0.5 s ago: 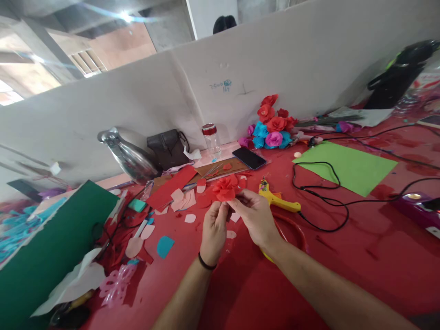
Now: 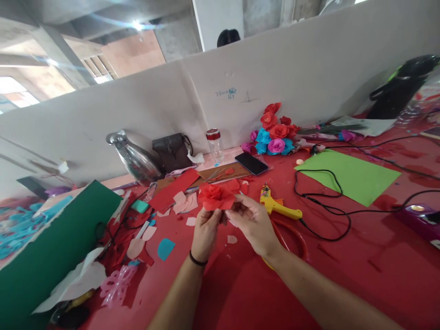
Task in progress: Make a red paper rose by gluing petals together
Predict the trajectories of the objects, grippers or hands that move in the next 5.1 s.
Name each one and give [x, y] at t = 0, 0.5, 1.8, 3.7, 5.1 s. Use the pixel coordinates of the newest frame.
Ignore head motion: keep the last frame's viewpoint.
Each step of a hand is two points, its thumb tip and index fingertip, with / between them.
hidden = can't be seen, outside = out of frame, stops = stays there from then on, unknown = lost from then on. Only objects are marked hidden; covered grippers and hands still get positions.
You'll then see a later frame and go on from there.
red paper rose: [217, 195] [216, 205] [221, 195] [228, 201] [236, 200]
left hand: [224, 208]/[223, 213] [224, 213]/[224, 212] [227, 206]/[227, 215] [207, 201]/[210, 203] [209, 206]/[213, 206]

